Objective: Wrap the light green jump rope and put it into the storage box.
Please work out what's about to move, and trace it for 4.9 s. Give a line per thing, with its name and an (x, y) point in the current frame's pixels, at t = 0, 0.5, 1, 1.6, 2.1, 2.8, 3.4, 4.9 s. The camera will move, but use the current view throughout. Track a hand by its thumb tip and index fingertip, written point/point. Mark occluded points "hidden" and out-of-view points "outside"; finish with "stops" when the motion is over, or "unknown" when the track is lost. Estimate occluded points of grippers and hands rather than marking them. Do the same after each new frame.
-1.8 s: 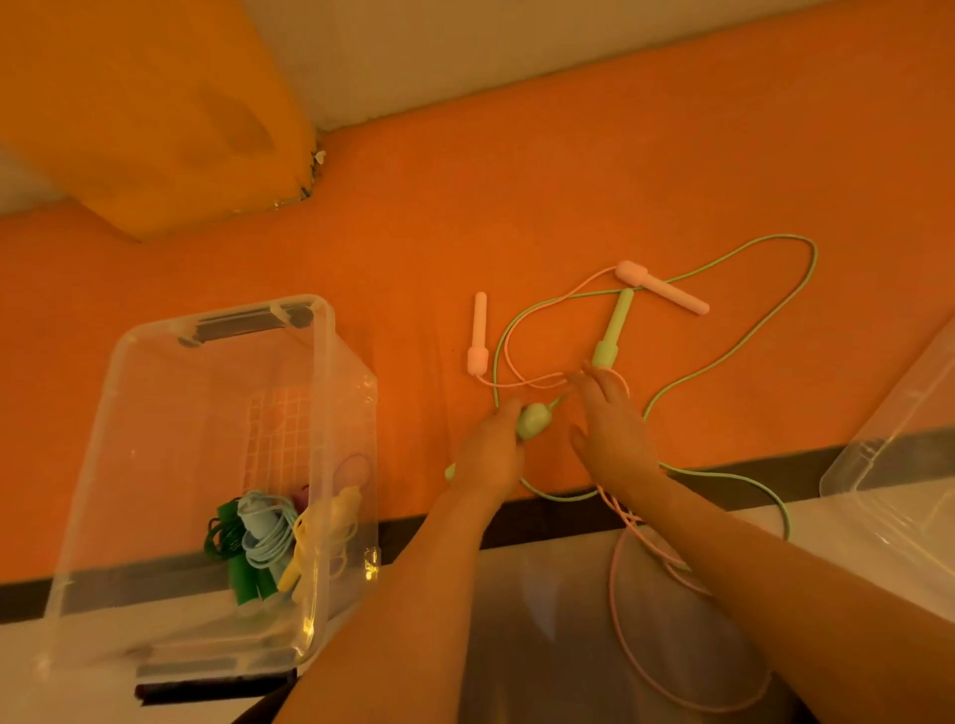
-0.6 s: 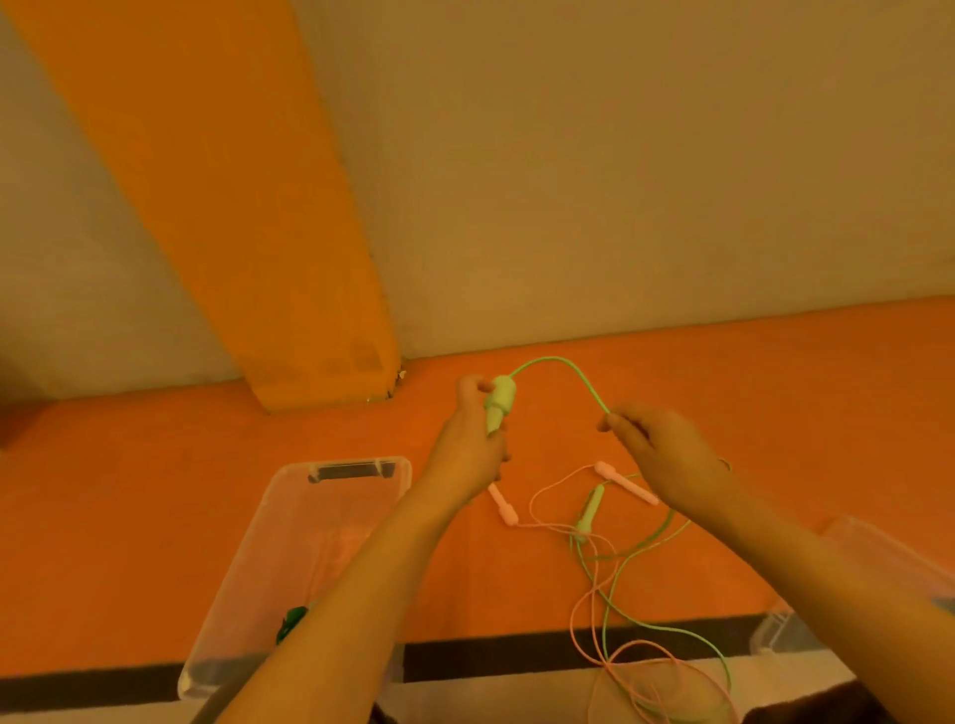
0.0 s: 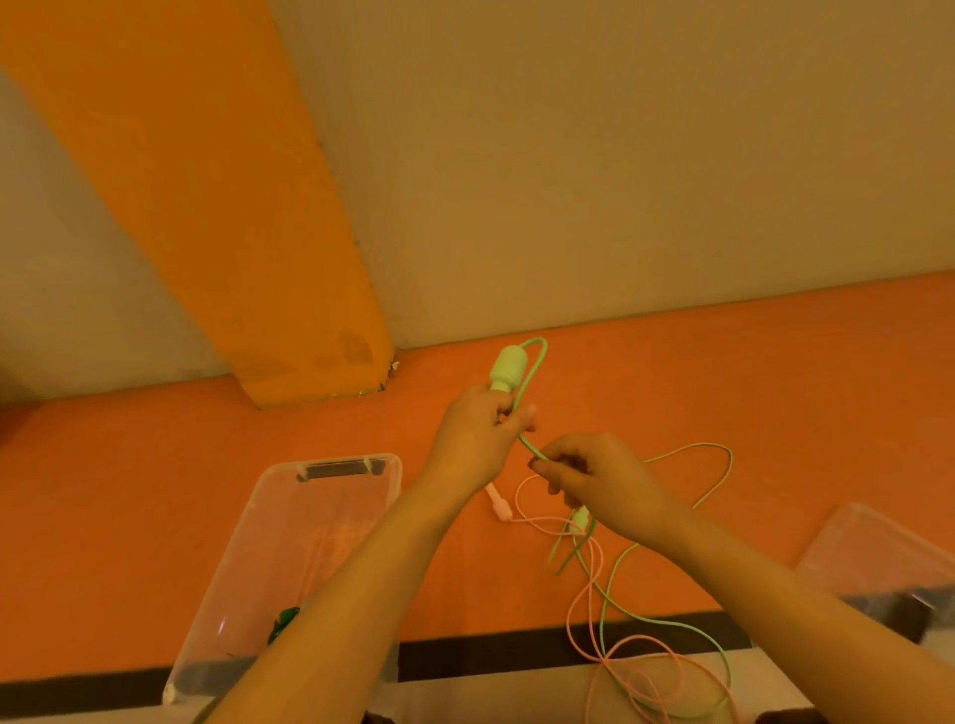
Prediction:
light green jump rope: (509, 369) (440, 384) (567, 391) (497, 370) (545, 383) (504, 364) (520, 375) (570, 384)
left hand: (531, 406)/(527, 426) (477, 408)/(439, 441) (567, 452)/(570, 432) (509, 407)/(501, 422) (560, 436)/(554, 426) (513, 399)/(511, 402) (537, 430)/(532, 410) (582, 457)/(577, 422)
right hand: (533, 464)/(532, 478) (592, 471)/(593, 479) (568, 444)/(567, 459) (609, 474)/(612, 471) (604, 445)/(610, 449) (602, 456)/(601, 463) (620, 446)/(624, 464) (597, 442)/(597, 452)

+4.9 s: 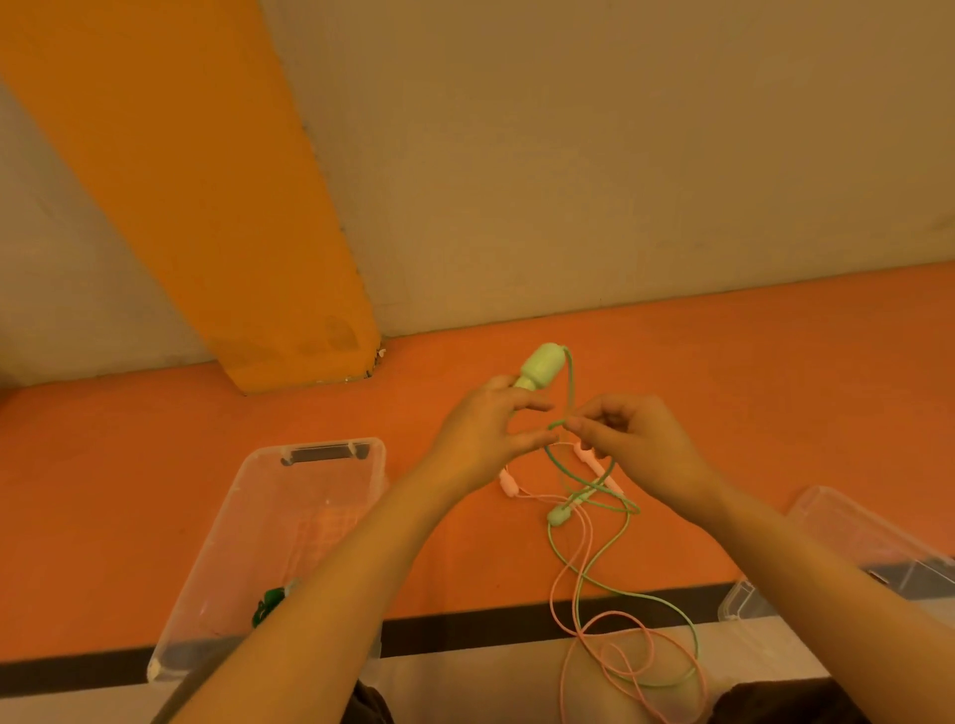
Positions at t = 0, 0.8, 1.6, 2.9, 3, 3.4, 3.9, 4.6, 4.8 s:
light green jump rope: (543, 366) (412, 323) (525, 355) (534, 345) (508, 325) (451, 299) (494, 314) (550, 256) (519, 261)
left hand: (554, 436)/(551, 403) (433, 361)/(434, 362) (534, 390)/(537, 401) (543, 396)/(547, 403) (521, 371)/(531, 384) (472, 341)/(482, 353) (529, 375)/(517, 345) (571, 310)/(580, 308) (541, 304)/(548, 304)
right hand: (567, 421)/(567, 430) (621, 436)/(624, 445) (565, 424)/(568, 435) (568, 405)/(565, 419) (565, 420)/(562, 431) (591, 434)/(593, 461) (600, 344)/(584, 360) (591, 327)/(594, 338) (596, 354)/(588, 362)

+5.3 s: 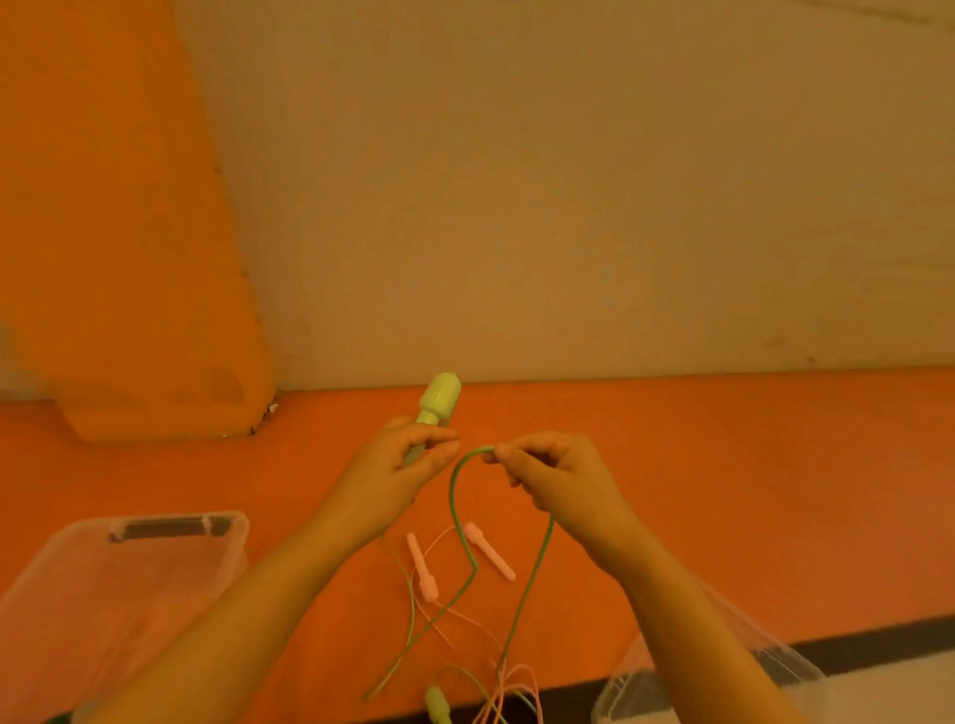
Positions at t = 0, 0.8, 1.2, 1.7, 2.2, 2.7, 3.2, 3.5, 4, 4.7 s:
light green jump rope: (440, 397) (412, 385) (458, 401) (388, 370) (451, 409) (332, 346) (467, 418) (392, 361) (367, 362) (401, 368)
left hand: (460, 442)/(464, 435) (436, 438)/(439, 427) (471, 443)/(477, 458) (402, 406)/(414, 416) (466, 460)/(468, 461) (362, 384)/(364, 382) (472, 469)/(478, 467) (408, 402)/(416, 408) (399, 406)/(395, 400) (417, 421)/(419, 422)
right hand: (495, 445)/(485, 457) (526, 433)/(520, 454) (484, 453)/(474, 470) (498, 466)/(485, 488) (478, 453)/(468, 474) (510, 470)/(508, 478) (475, 461)/(475, 483) (482, 532)/(484, 534) (510, 453)/(497, 460) (481, 505)/(472, 514)

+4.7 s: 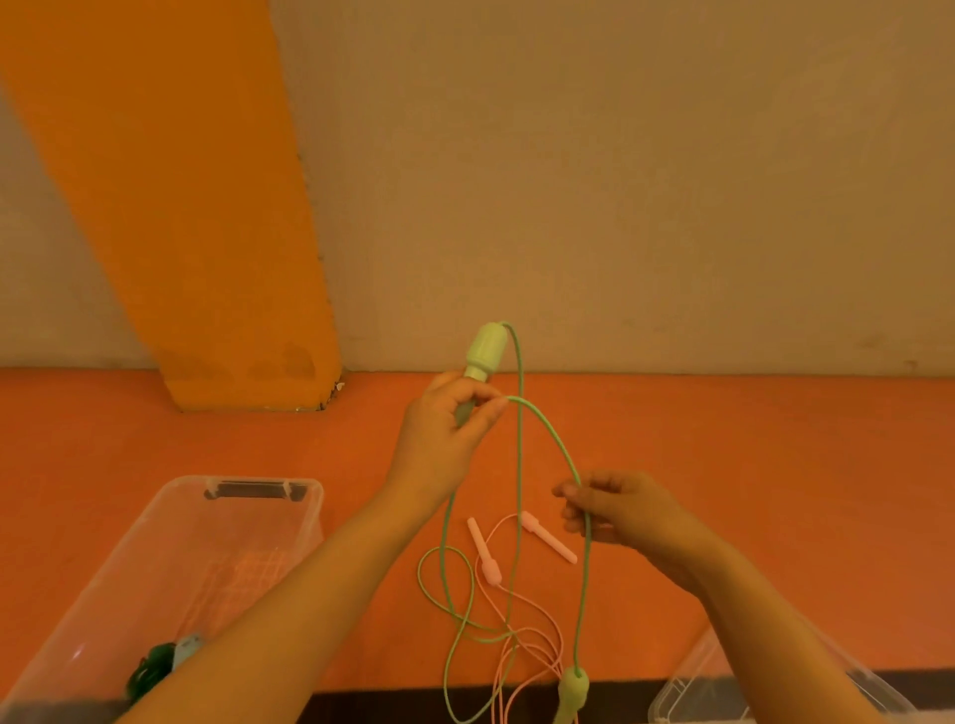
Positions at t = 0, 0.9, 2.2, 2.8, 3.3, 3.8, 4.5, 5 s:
light green jump rope: (486, 349) (523, 374) (515, 367) (571, 477) (570, 445) (552, 441) (550, 498) (554, 489)
left hand: (503, 402)/(504, 403) (530, 425)/(534, 424) (525, 409)/(531, 424) (525, 435)/(554, 419) (532, 502)/(567, 446) (512, 499)/(535, 395) (503, 527)/(523, 466) (500, 490)/(506, 450)
right hand: (560, 490)/(550, 499) (555, 489)/(546, 489) (544, 514)/(541, 501) (571, 446)/(551, 455) (579, 436)/(569, 436) (574, 454)/(606, 415) (553, 509)/(534, 453) (564, 504)/(553, 432)

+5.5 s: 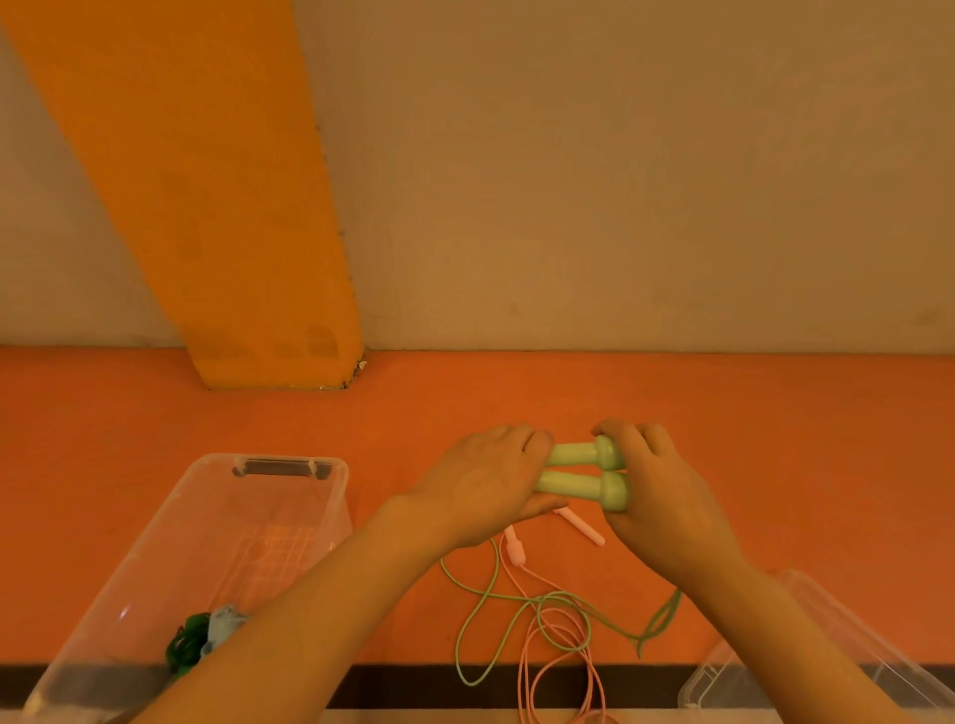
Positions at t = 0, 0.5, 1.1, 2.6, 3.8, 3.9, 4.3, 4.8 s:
light green jump rope: (594, 481) (593, 463) (499, 377) (534, 378) (536, 397) (533, 394) (529, 387) (510, 371)
left hand: (569, 492)/(544, 442) (560, 484)/(528, 447) (479, 398)/(437, 382) (527, 416)/(497, 403) (530, 444)/(507, 418) (520, 437)/(504, 415) (520, 424)/(513, 403) (494, 406)/(491, 378)
right hand: (599, 492)/(592, 428) (608, 485)/(608, 422) (614, 457)/(597, 450) (491, 507)/(470, 508) (466, 506)/(448, 520) (465, 504)/(447, 520) (470, 499)/(454, 511) (480, 499)/(471, 515)

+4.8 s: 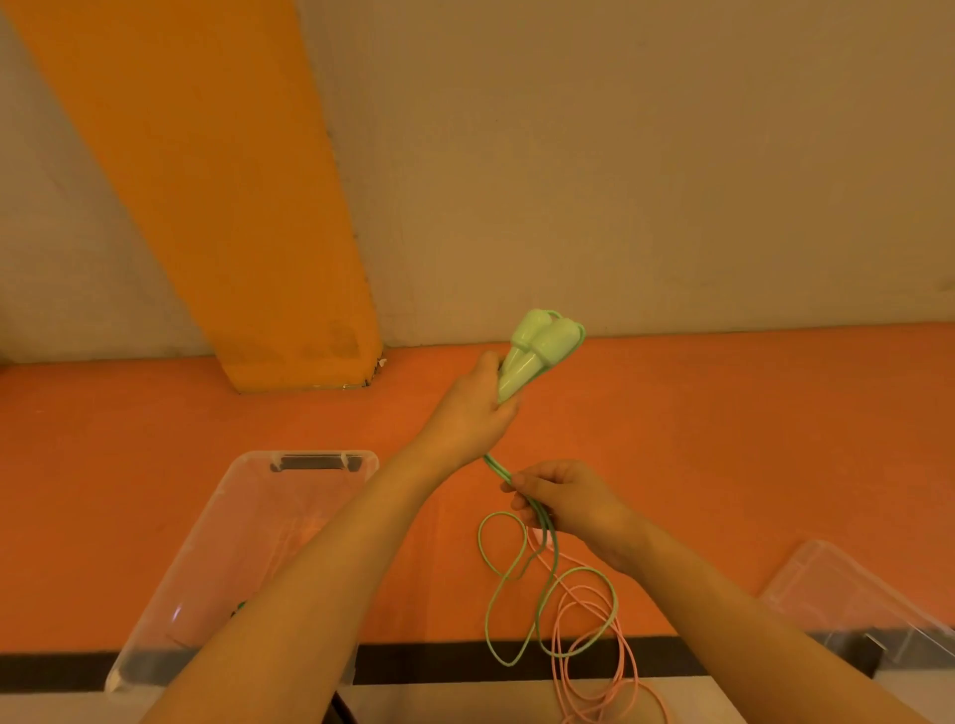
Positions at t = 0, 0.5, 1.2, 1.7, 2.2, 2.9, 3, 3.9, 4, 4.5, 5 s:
light green jump rope: (531, 355) (524, 371) (545, 413) (557, 433) (564, 449) (613, 513) (616, 517) (587, 477) (584, 471) (560, 439) (539, 407)
left hand: (518, 389)/(513, 363) (492, 398)/(484, 377) (529, 454)/(494, 407) (535, 487)/(507, 426) (535, 504)/(519, 434) (594, 535)/(587, 464) (600, 540)/(590, 469) (574, 507)/(605, 422) (569, 499)/(593, 410) (547, 460)/(560, 380) (527, 434)/(523, 356)
right hand: (509, 476)/(502, 491) (560, 453)/(563, 471) (586, 444)/(594, 447) (613, 426)/(638, 447) (624, 403)/(629, 413) (622, 395)/(633, 405) (617, 399)/(628, 409) (630, 405)/(649, 431) (634, 403)/(651, 430) (633, 401)/(643, 430) (633, 409)/(623, 422)

